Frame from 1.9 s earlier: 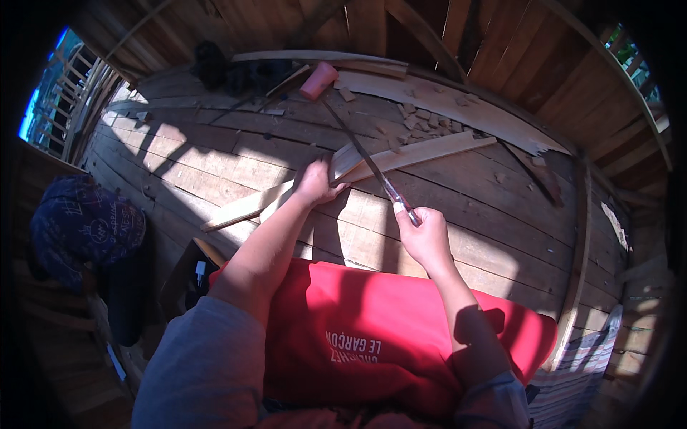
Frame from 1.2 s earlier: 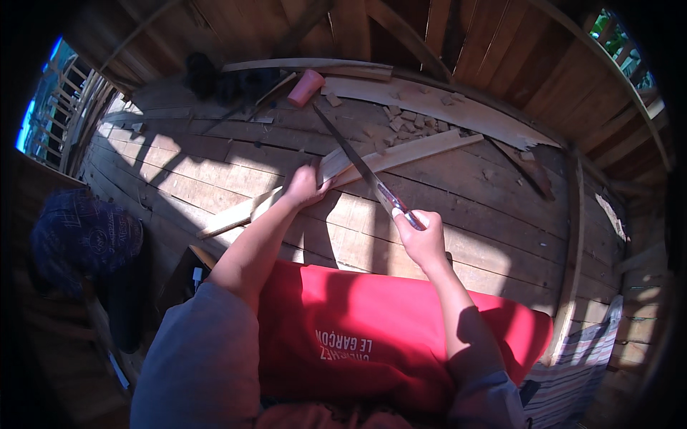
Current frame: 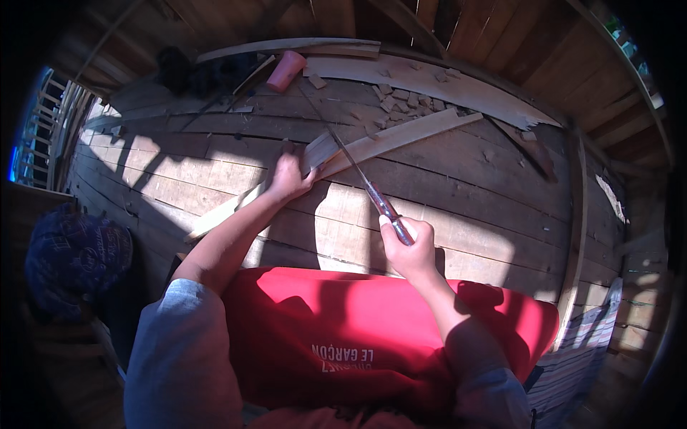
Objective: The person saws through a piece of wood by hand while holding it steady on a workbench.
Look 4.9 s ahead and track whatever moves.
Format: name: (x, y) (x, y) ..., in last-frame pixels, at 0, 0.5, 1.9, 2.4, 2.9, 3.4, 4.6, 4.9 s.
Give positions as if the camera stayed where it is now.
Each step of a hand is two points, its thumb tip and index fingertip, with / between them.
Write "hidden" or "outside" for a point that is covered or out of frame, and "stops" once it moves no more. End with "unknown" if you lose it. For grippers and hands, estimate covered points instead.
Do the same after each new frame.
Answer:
hand saw with reddish-brown handle: (356, 169) (357, 180) (346, 167) (346, 170) (345, 163) (359, 188) (374, 155) (379, 148)
short pale wooden board: (292, 173) (285, 174) (290, 172) (289, 173) (295, 175) (289, 176) (307, 162) (306, 160)
left hand: (318, 168)/(300, 145) (316, 169)/(300, 148) (315, 161)/(299, 146) (317, 165)/(302, 150) (320, 169)/(304, 153) (318, 168)/(303, 154) (346, 153)/(323, 137) (344, 151)/(322, 135)
right hand: (384, 225)/(393, 244) (388, 235)/(396, 256) (379, 231)/(388, 250) (373, 227)/(385, 245) (365, 222)/(372, 239) (396, 248)/(402, 267) (400, 198)/(403, 221) (415, 182)/(422, 208)

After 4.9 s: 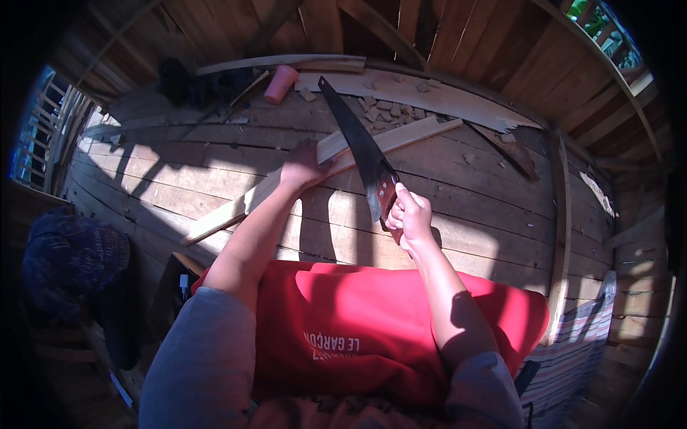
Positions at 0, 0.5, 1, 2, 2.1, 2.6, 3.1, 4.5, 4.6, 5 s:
hand saw with reddish-brown handle: (366, 153) (364, 172) (368, 151) (359, 169) (354, 154) (355, 160) (359, 167) (366, 154) (355, 159) (360, 177)
short pale wooden board: (301, 167) (303, 170) (311, 164) (298, 159) (302, 161) (300, 158) (300, 159) (311, 158) (300, 160) (299, 159)
right hand: (399, 183)/(407, 207) (368, 217)/(378, 238) (375, 199)/(382, 219) (385, 234)/(391, 256) (377, 214)/(383, 235) (382, 227)/(391, 251) (389, 227)/(398, 251) (379, 207)/(388, 230) (381, 220)/(391, 245) (386, 237)/(393, 257)

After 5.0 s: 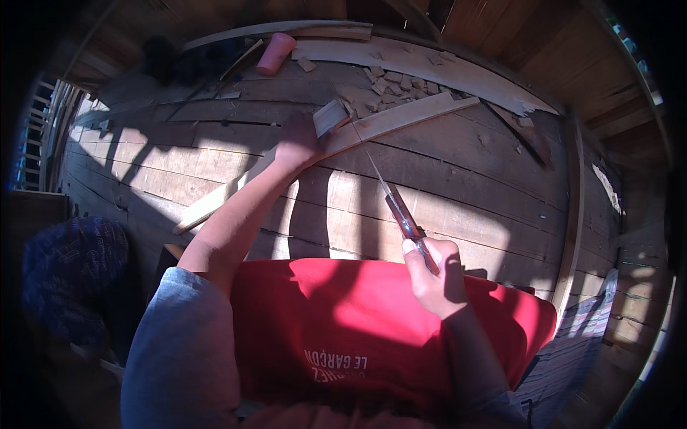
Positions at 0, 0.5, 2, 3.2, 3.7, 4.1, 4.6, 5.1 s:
hand saw with reddish-brown handle: (380, 177) (375, 165) (389, 287) (389, 287) (367, 241) (382, 183) (408, 198) (471, 205)
short pale wooden board: (297, 140) (298, 138) (271, 205) (271, 205) (271, 205) (284, 157) stops
left hand: (334, 129)/(309, 121) (329, 119)/(304, 117) (312, 196)/(293, 162) (357, 191)/(339, 159) (327, 168)/(295, 128) (308, 160)/(283, 137) (298, 159)/(285, 140) (295, 146)/(287, 129)
right hand: (399, 230)/(404, 251) (397, 212)/(403, 240) (545, 260)/(546, 256) (478, 258)/(479, 260) (398, 239)/(420, 229) (380, 255)/(395, 242) (401, 234)/(414, 234) (450, 174)/(442, 187)

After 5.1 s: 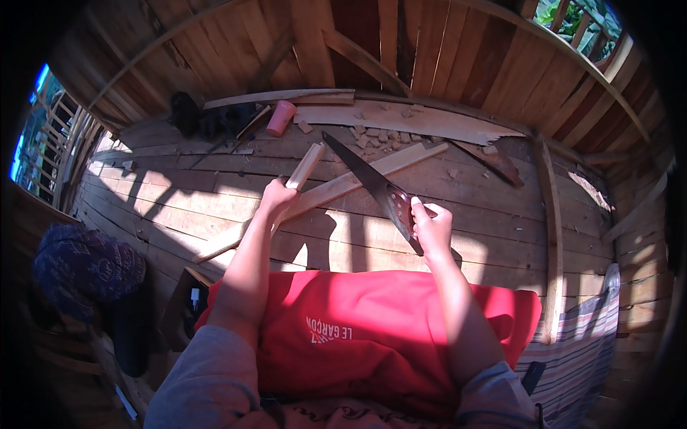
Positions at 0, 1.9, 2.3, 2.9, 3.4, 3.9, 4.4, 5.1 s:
hand saw with reddish-brown handle: (377, 184) (424, 158) (420, 161) (392, 178) (394, 159) (450, 160) (386, 169) (331, 158)
short pale wooden board: (288, 191) (353, 193) (319, 196) (301, 200) (292, 215) (277, 228) (280, 215) (298, 196)
left hand: (296, 194)/(289, 182) (335, 209)/(337, 180) (314, 199)/(310, 183) (306, 209)/(302, 181) (310, 210)/(300, 183) (284, 230)/(275, 211) (305, 202)/(295, 186) (323, 207)/(308, 187)
right hand: (414, 200)/(411, 213) (402, 193)/(408, 200) (406, 191)/(411, 205) (414, 191)/(414, 210) (423, 143)/(424, 157) (467, 161)/(464, 182) (441, 160)/(442, 182) (373, 198)/(386, 220)

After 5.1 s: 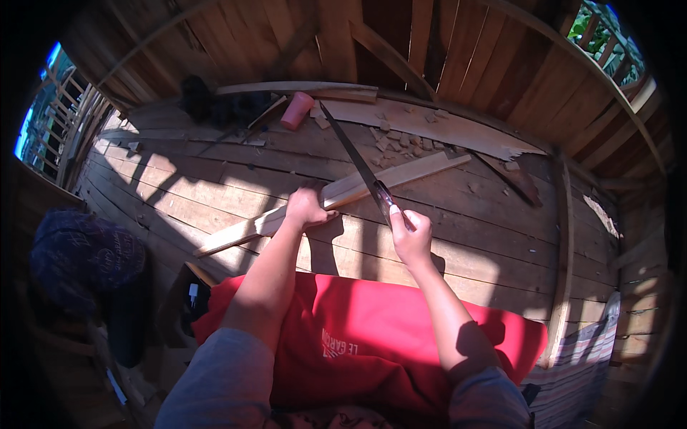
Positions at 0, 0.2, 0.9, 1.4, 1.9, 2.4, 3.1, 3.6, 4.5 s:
hand saw with reddish-brown handle: (367, 176) (368, 177) (371, 196) (371, 195) (373, 199) (373, 201) (370, 202) (371, 186) (372, 187)
left hand: (335, 210)/(321, 186) (336, 210)/(321, 189) (339, 204)/(319, 189) (336, 197)/(316, 185) (337, 201)/(318, 186) (336, 199)/(319, 184) (335, 196)/(317, 184) (340, 197)/(321, 184) (342, 193)/(324, 180)
right hand: (392, 209)/(403, 233) (392, 210)/(401, 233) (398, 239)/(404, 261) (390, 237)/(396, 258) (394, 244)/(401, 267) (392, 241)/(398, 264) (392, 246)/(398, 271) (385, 230)/(393, 253) (391, 229)/(396, 252)

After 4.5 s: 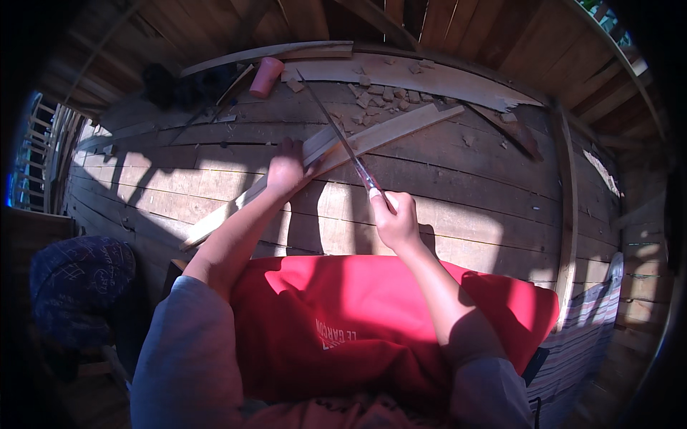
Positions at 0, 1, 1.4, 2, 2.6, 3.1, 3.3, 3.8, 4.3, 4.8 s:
hand saw with reddish-brown handle: (349, 150) (357, 140) (372, 133) (361, 139) (332, 152) (332, 154) (338, 152) (349, 141) (337, 149) (335, 148)
short pale wooden board: (291, 164) (292, 172) (317, 168) (286, 187) (289, 192) stops
left hand: (319, 160)/(298, 150) (324, 177)/(302, 159) (347, 170)/(330, 149) (313, 189)/(293, 172) (322, 188)/(298, 174) stops
right hand: (377, 195)/(385, 219) (385, 183)/(392, 209) (397, 175)/(402, 203) (392, 177)/(395, 204) (365, 187)/(379, 206) (368, 179)/(362, 201) (374, 179)/(369, 198) (375, 177)/(388, 198) (368, 179)/(383, 200) (367, 181)/(382, 202)

